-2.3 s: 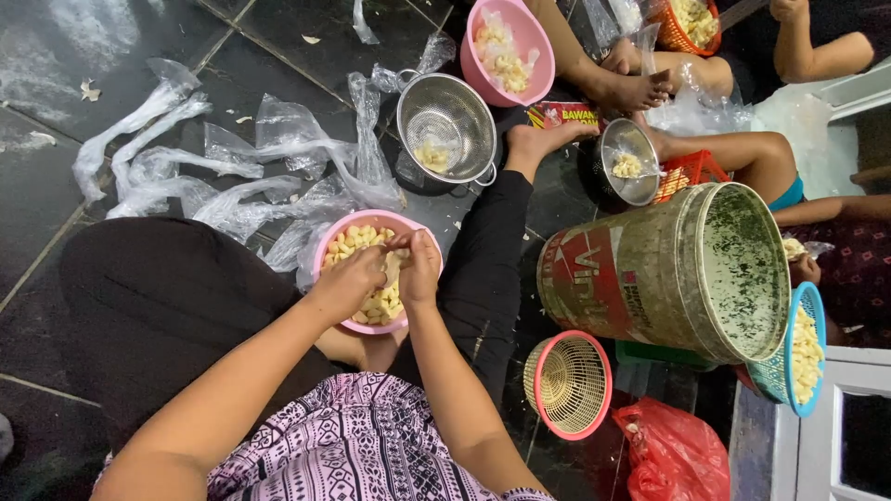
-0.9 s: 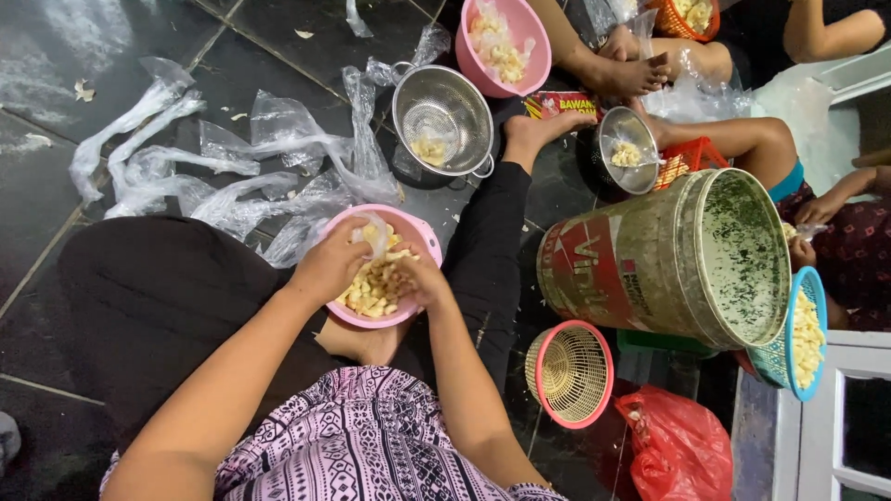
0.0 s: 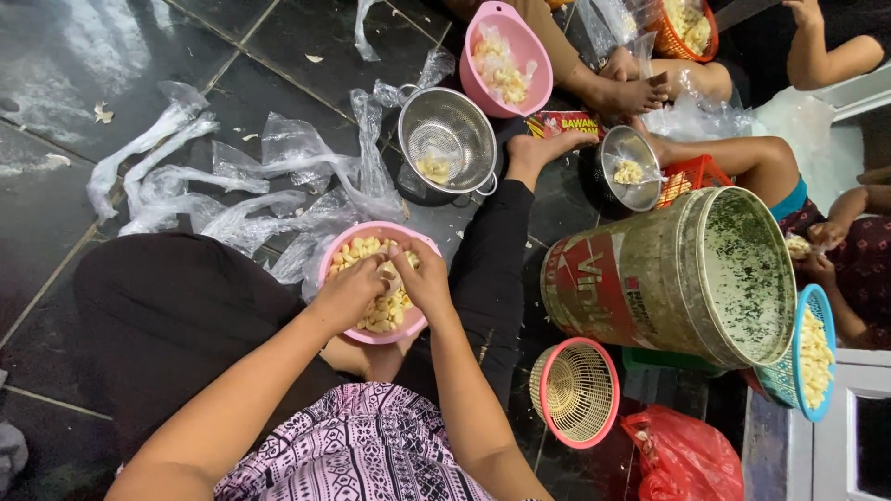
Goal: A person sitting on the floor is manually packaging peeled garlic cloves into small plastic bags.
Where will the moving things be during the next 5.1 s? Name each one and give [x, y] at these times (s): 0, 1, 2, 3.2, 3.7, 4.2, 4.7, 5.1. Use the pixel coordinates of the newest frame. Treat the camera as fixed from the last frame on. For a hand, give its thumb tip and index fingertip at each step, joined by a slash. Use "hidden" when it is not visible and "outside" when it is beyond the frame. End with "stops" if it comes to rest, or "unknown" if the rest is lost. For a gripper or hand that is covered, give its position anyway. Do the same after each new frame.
small clear plastic bag: [388, 270] [388, 269] [442, 258] [430, 282] [491, 316] [356, 290] [340, 267] [380, 298]
left hand: [373, 298]/[380, 293] [378, 291]/[383, 279] [411, 302]/[412, 285] [392, 317]/[398, 294] [399, 352]/[394, 332] [355, 309]/[335, 272] [344, 291]/[340, 306] [366, 297]/[366, 288]
right hand: [392, 249]/[395, 250] [393, 269]/[403, 256] [496, 237]/[486, 226] [485, 268]/[468, 242] [418, 326]/[435, 265] [381, 309]/[381, 316] [389, 328]/[385, 320] [394, 289]/[394, 292]

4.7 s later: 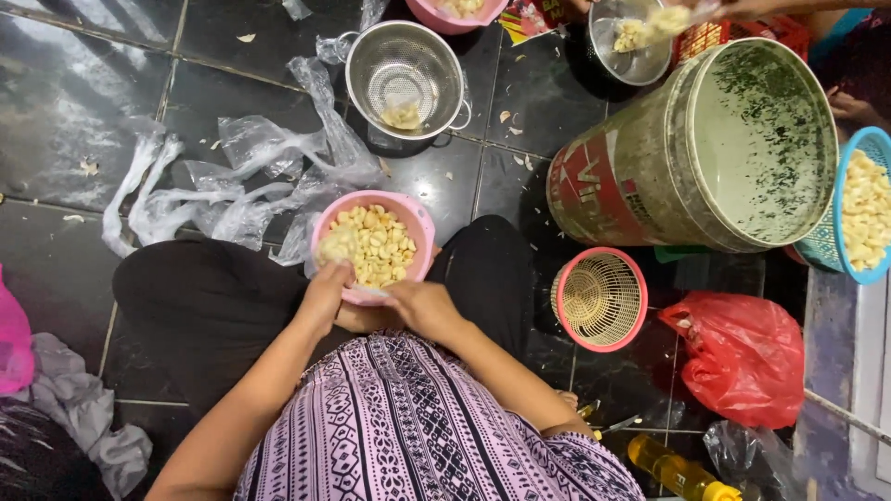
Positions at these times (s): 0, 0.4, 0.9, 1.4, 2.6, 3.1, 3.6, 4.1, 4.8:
small clear plastic bag: [341, 255] [374, 283] [386, 281] [370, 290] [374, 275] [373, 284] [404, 202] [384, 71] [384, 71]
small clear plastic bag: hidden hidden hidden hidden hidden hidden hidden [308, 209] [337, 241]
left hand: [353, 272]/[355, 285] [362, 283]/[361, 275] [368, 301]/[373, 302] [366, 293]/[367, 283] [369, 271]/[364, 266] [369, 269]/[369, 270] [305, 211]/[301, 206] [301, 207]/[304, 199] [268, 247]/[265, 244]
right hand: [393, 302]/[389, 295] [376, 278]/[379, 279] [382, 275]/[366, 272] [371, 270]/[364, 272] [381, 268]/[373, 269] [380, 263]/[358, 258] [407, 193]/[410, 190] [378, 212]/[379, 192] [408, 235]/[417, 239]

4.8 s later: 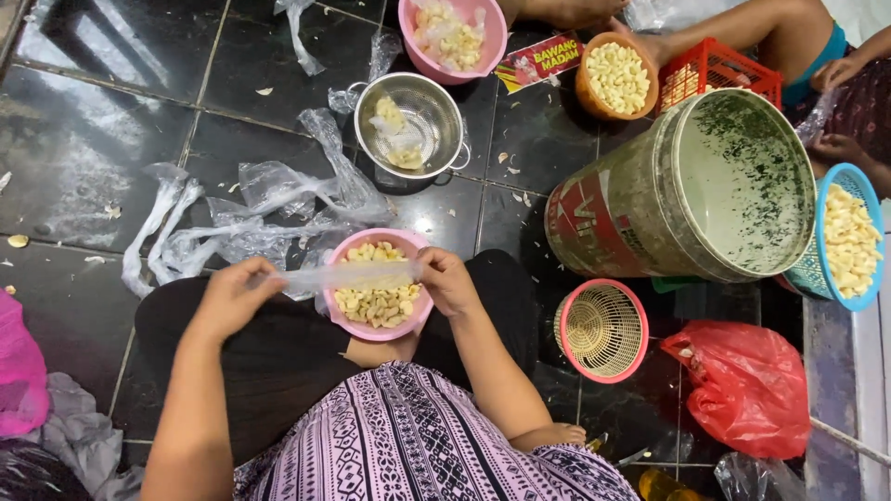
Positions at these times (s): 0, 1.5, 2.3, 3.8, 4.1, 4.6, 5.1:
small clear plastic bag: [345, 277] [359, 265] [334, 298] [351, 280] [359, 278] [376, 281] [335, 274]
left hand: [280, 284]/[277, 282] [388, 298]/[369, 274] [365, 307]/[356, 291] [358, 295]/[349, 284] [366, 303]/[366, 294] [364, 302]/[373, 298] [352, 301]/[346, 293]
right hand: [411, 269]/[420, 272] [375, 278]/[382, 274] [378, 280]/[378, 269] [363, 290]/[362, 290] [371, 306]/[373, 294] [390, 279]/[380, 269] [359, 326]/[375, 274]

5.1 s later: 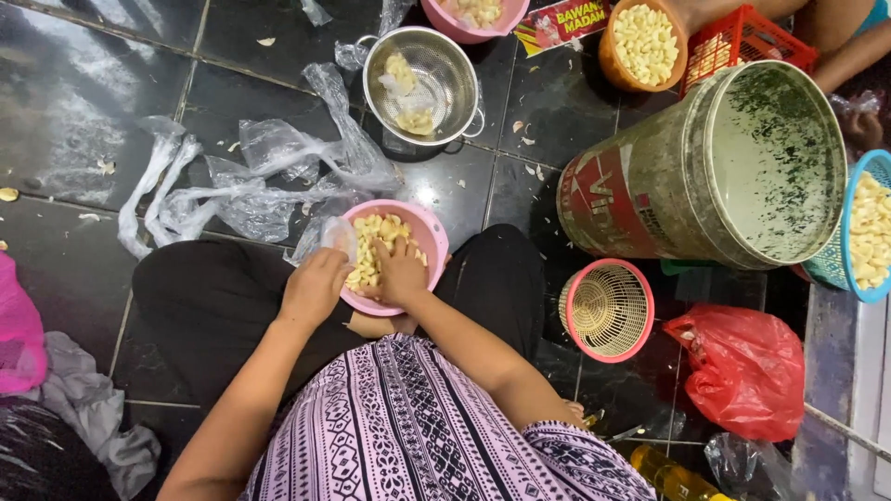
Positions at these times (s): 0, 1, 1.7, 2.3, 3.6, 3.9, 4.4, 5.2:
small clear plastic bag: [337, 241] [360, 259] [374, 270] [379, 267] [365, 252] [366, 253] stops
left hand: [353, 269]/[347, 261] [356, 277]/[360, 275] [372, 281]/[370, 279] [371, 280]/[370, 279] [366, 276]/[364, 269] [368, 277]/[367, 269] [372, 281]/[373, 276] [372, 281]/[373, 274]
right hand: [359, 296]/[377, 243] [373, 264]/[379, 251] [380, 237]/[385, 232] [383, 244]/[372, 260] [386, 266]/[388, 246] [403, 227]/[395, 236] [384, 232]/[380, 245] [385, 246]/[383, 233]

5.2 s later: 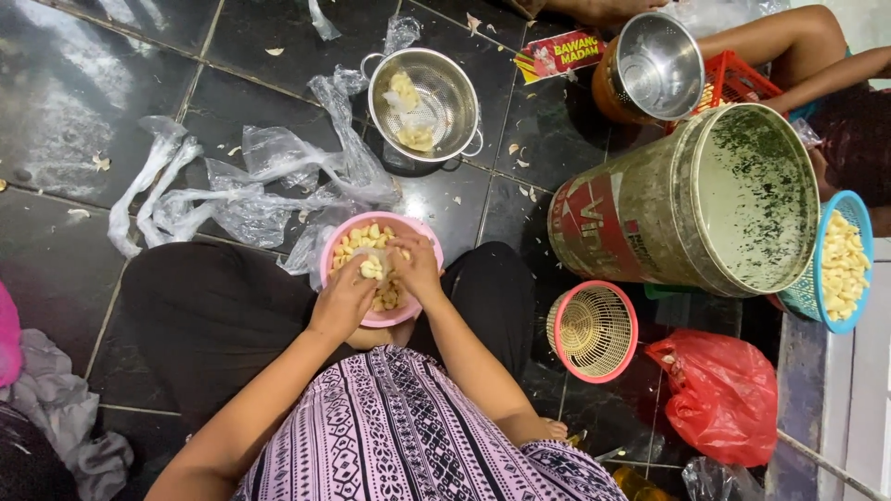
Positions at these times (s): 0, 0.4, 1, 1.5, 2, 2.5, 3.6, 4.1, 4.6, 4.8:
small clear plastic bag: [373, 266] [373, 262] [391, 246] [396, 296] [361, 269] [397, 266] [414, 244] [388, 253] [420, 273] [439, 273]
left hand: [373, 289]/[374, 282] [365, 282]/[373, 272] [389, 266]/[388, 259] [394, 310]/[394, 293] [365, 266]/[378, 285] [377, 282]/[384, 277] [353, 268]/[349, 263] [294, 252]/[301, 253] [356, 287]/[351, 279] [365, 291]/[359, 286]
right hand: [387, 255]/[386, 243] [390, 260]/[394, 253] [408, 242]/[413, 241] [398, 279]/[395, 277] [379, 277]/[387, 237] [454, 224]/[457, 180] [462, 218]/[465, 208] [430, 242]/[429, 254] [465, 245]/[450, 244] [482, 248]/[471, 249]

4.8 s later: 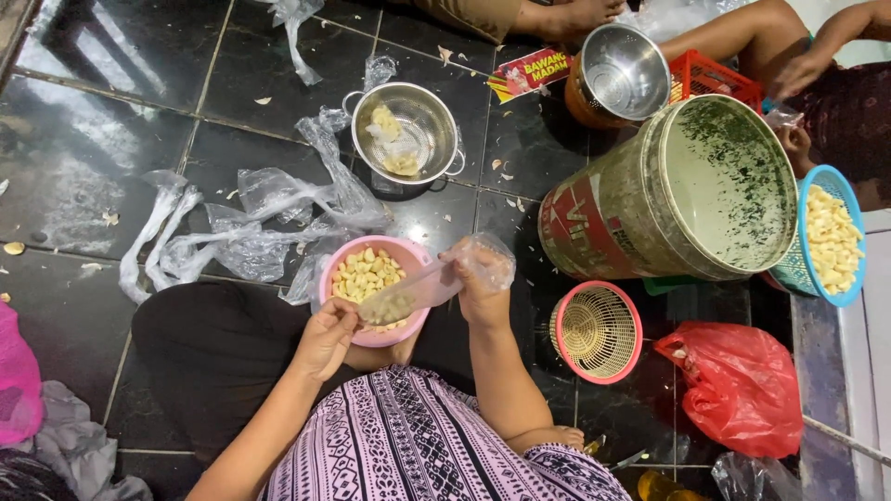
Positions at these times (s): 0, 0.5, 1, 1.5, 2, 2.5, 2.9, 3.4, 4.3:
small clear plastic bag: [422, 288] [385, 316] [398, 289] [352, 312] [346, 303] [366, 307] [358, 287] [380, 321] [370, 310]
left hand: [357, 315]/[351, 310] [410, 332]/[390, 274] [371, 321]/[372, 318] [338, 321]/[336, 304] [344, 288]/[348, 293] [352, 307]/[363, 295] [360, 318]/[368, 315] [366, 324]/[380, 320] [360, 310]/[367, 299]
right hand: [452, 258]/[444, 261] [376, 323]/[366, 316] [568, 240]/[567, 232] [383, 325]/[382, 318] [368, 326]/[373, 323] [370, 294]/[369, 294] [371, 302]/[362, 293] [378, 306]/[378, 306] [367, 295]/[366, 288]

